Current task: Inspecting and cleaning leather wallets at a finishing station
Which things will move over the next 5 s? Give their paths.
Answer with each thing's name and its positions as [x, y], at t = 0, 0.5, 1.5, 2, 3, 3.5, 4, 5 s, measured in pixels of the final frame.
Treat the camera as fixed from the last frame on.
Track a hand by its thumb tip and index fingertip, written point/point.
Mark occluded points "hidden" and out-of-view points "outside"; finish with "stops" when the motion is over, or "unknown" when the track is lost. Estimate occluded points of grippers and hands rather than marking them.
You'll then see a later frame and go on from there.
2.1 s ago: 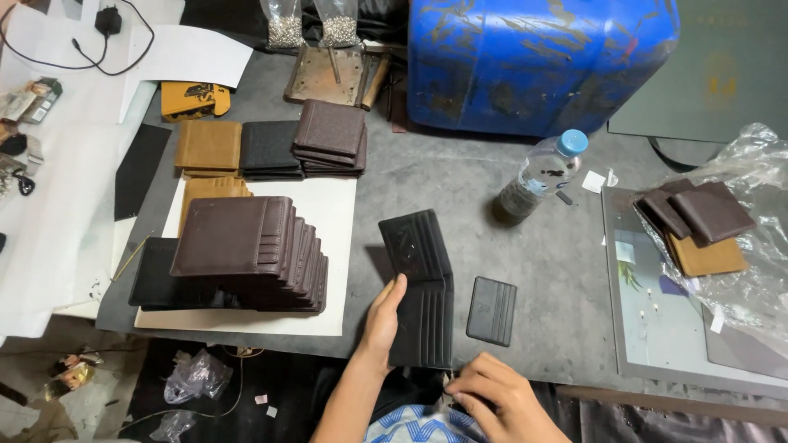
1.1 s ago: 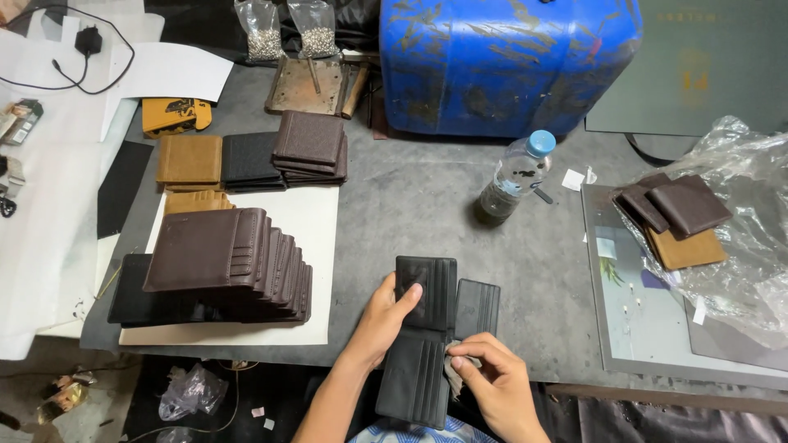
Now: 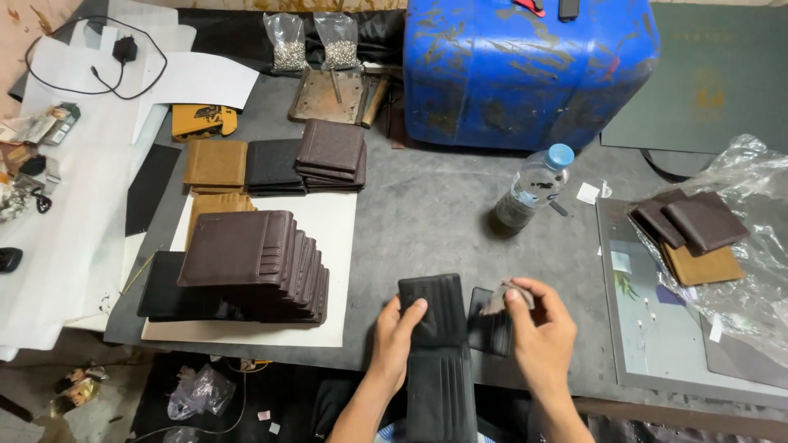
black leather bifold wallet: [437, 351] [446, 340] [451, 370] [432, 318] [420, 305] [438, 296] [405, 291] [405, 291]
black leather card holder: [489, 324] [489, 324] [489, 324] [489, 324] [491, 315] [507, 310] [478, 325] [448, 313]
small beige cleaning rag: [505, 298] [462, 344] [436, 346] [422, 348] [508, 341] [534, 336] [507, 351] [512, 323]
left hand: [422, 302]/[429, 294] [408, 293]/[443, 270] [415, 300]/[455, 284] [379, 288]/[436, 273] [378, 259]/[384, 253] [410, 293]/[431, 293] [463, 313]/[464, 324] [431, 298]/[437, 285]
right hand: [513, 294]/[512, 285] [468, 331]/[464, 323] [451, 298]/[440, 293] [426, 364]/[413, 359] [484, 332]/[513, 341] [508, 326]/[515, 332] [505, 321]/[509, 330] [521, 330]/[506, 313]

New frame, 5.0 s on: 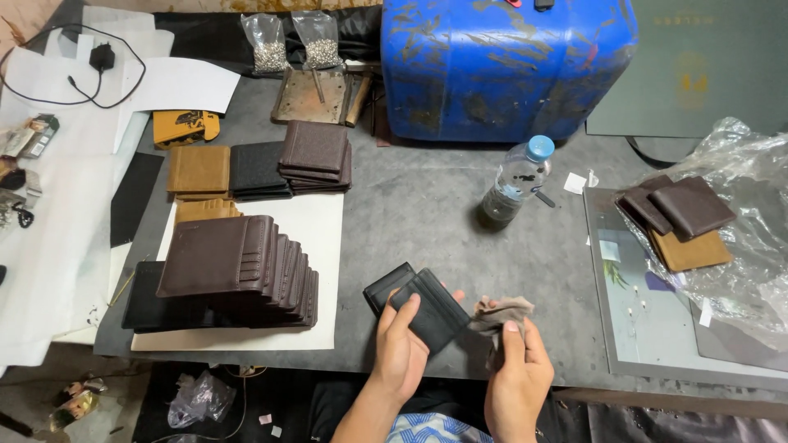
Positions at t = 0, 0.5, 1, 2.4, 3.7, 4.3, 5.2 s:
black leather bifold wallet: [385, 288] [385, 288] [385, 288] [403, 315] [415, 352] [418, 358] [432, 289]
black leather card holder: [431, 310] [416, 292] [426, 344] [430, 336] [441, 309] [430, 323] hidden
small beige cleaning rag: [500, 316] [414, 347] [475, 386] [463, 382] [469, 356] [460, 373] hidden
left hand: [419, 295]/[425, 282] [384, 282]/[412, 256] [416, 320]/[437, 315] [390, 298]/[439, 306] [407, 309]/[459, 312] [415, 312]/[465, 319] [396, 295]/[439, 279]
right hand: [509, 323]/[494, 307] [428, 359]/[422, 330] [474, 352]/[456, 355] [447, 350]/[441, 338] [475, 318]/[470, 295] [455, 333]/[437, 309] [389, 387]/[406, 319]

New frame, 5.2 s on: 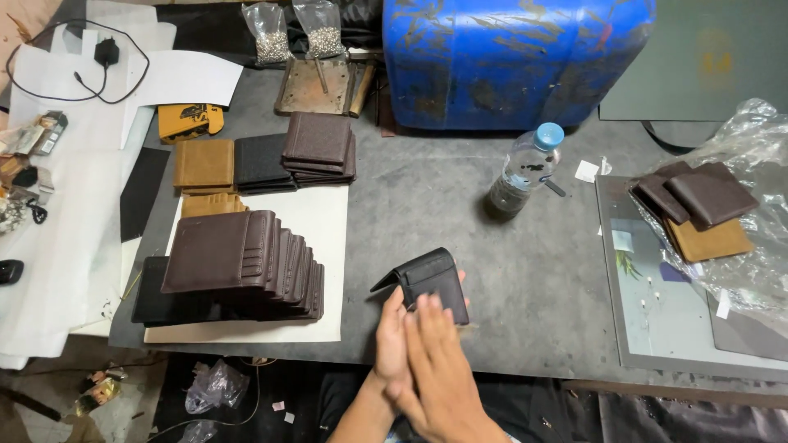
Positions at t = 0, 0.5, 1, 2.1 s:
black leather bifold wallet: [435, 285] [430, 288] [439, 323] [401, 321]
small beige cleaning rag: hidden hidden [470, 365] [433, 373]
left hand: [400, 289]/[444, 273] [384, 287]/[448, 273] [421, 313]/[411, 321] [387, 327]/[378, 296]
right hand: [394, 381]/[411, 314] [432, 349]/[414, 322] [462, 346]/[458, 331] [430, 338]/[433, 299]

